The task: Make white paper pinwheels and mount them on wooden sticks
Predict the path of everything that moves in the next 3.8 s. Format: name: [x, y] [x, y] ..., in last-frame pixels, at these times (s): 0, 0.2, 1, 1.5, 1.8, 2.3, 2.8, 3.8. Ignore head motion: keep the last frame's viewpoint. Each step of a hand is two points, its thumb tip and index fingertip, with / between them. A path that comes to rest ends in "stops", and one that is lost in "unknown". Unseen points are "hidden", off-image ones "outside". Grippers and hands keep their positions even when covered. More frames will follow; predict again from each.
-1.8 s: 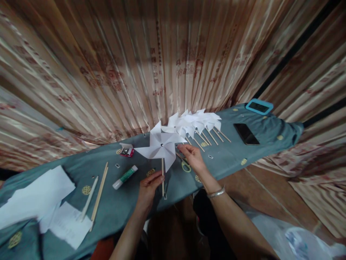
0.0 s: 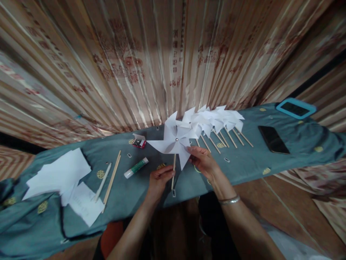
right hand: [187, 149]/[188, 151] [184, 151]/[185, 155] [204, 141]/[203, 144] [192, 147]/[194, 148] [190, 149]/[192, 154] [181, 156]/[182, 159] [182, 154]/[185, 163] [192, 148]/[193, 151]

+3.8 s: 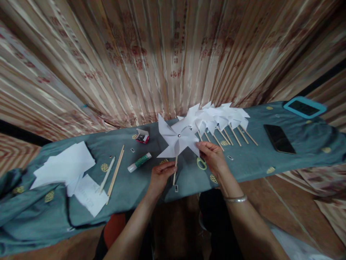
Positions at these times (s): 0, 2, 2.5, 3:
white paper pinwheel on a wooden stick: [179, 138] [162, 135] [172, 119] [182, 124]
left hand: [179, 168]/[177, 163] [174, 164]/[171, 158] [167, 170]/[164, 161] [173, 179]/[171, 169]
right hand: [196, 144]/[197, 147] [167, 152]/[170, 159] [178, 135]/[182, 142] [189, 135]/[193, 135]

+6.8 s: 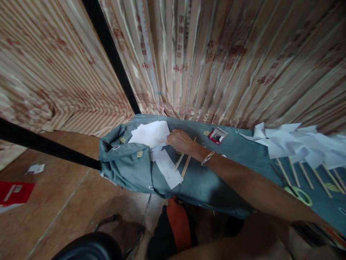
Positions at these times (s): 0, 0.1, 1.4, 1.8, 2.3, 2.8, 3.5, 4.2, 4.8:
square white paper sheet: [156, 134] [157, 134] [279, 201] [279, 202] [281, 205] [270, 203] [317, 199] outside [342, 195]
green-handled scissors: [292, 190] [292, 190] [292, 190] [292, 190] [295, 190] [297, 195] [316, 217] outside outside
right hand: [167, 143]/[171, 143] [168, 142]/[171, 142] [298, 214]/[288, 212] [297, 209]/[282, 204] [297, 194]/[300, 190] [313, 207]/[305, 200] [325, 232]/[313, 216] outside/[344, 195] [338, 207]/[317, 185]

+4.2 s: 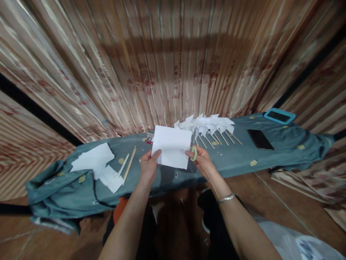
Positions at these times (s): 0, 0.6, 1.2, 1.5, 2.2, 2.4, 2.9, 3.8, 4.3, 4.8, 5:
square white paper sheet: [171, 147] [169, 147] [160, 144] [163, 149] [165, 155] [166, 159] [168, 167] [172, 165] stops
green-handled scissors: [194, 151] [189, 152] [197, 154] [201, 160] [204, 159] stops
left hand: [163, 149]/[161, 147] [166, 151]/[163, 148] [157, 148]/[154, 145] [157, 151]/[156, 148] [158, 156]/[158, 153] [160, 161]/[162, 158] [157, 176]/[160, 166] [172, 186]/[177, 174] [173, 190]/[175, 173] stops
right hand: [185, 153]/[187, 147] [180, 153]/[183, 147] [192, 156]/[196, 149] [204, 163]/[204, 158] [188, 162]/[187, 150] [174, 174]/[169, 167] [181, 170]/[178, 172] [181, 167]/[183, 168] [181, 165]/[183, 165] [179, 167]/[181, 161] [177, 170]/[179, 162]

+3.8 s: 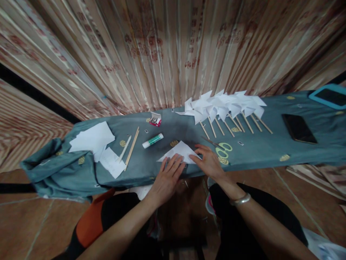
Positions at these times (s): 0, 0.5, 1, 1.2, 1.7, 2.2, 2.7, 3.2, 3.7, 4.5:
square white paper sheet: [180, 153] [180, 154] [181, 154] [181, 153] [182, 154] [183, 155] [185, 146] [184, 151] [181, 163] [176, 157]
left hand: [179, 176]/[185, 164] [180, 180]/[182, 162] [181, 179]/[183, 162] [179, 180]/[183, 162] [163, 180]/[166, 162] [162, 180]/[165, 163] [169, 169]/[164, 151] [179, 164]/[184, 160] [170, 174]/[176, 171] [166, 167]/[170, 156]
right hand: [190, 155]/[192, 156] [191, 153]/[193, 153] [188, 155]/[190, 148] [185, 158]/[188, 149] [202, 162]/[200, 154] [207, 160]/[203, 153] [205, 153]/[205, 154] [190, 169]/[188, 169] [198, 168]/[191, 166] [189, 158]/[189, 158]

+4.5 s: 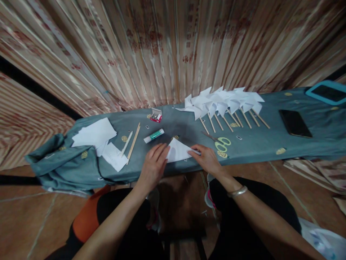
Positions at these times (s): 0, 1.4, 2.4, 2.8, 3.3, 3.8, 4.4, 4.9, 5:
square white paper sheet: [177, 151] [176, 150] [175, 151] [174, 153] [173, 154] [173, 154] [178, 142] [186, 145] [187, 145]
left hand: [167, 160]/[171, 149] [177, 176]/[180, 158] [162, 184]/[164, 166] unknown
right hand: [189, 151]/[189, 152] [182, 155]/[185, 150] [199, 151]/[195, 147] [191, 152]/[189, 146] [188, 152]/[186, 146] [181, 152]/[182, 147] [190, 142]/[190, 143] [194, 142]/[193, 140] [195, 142]/[192, 140]

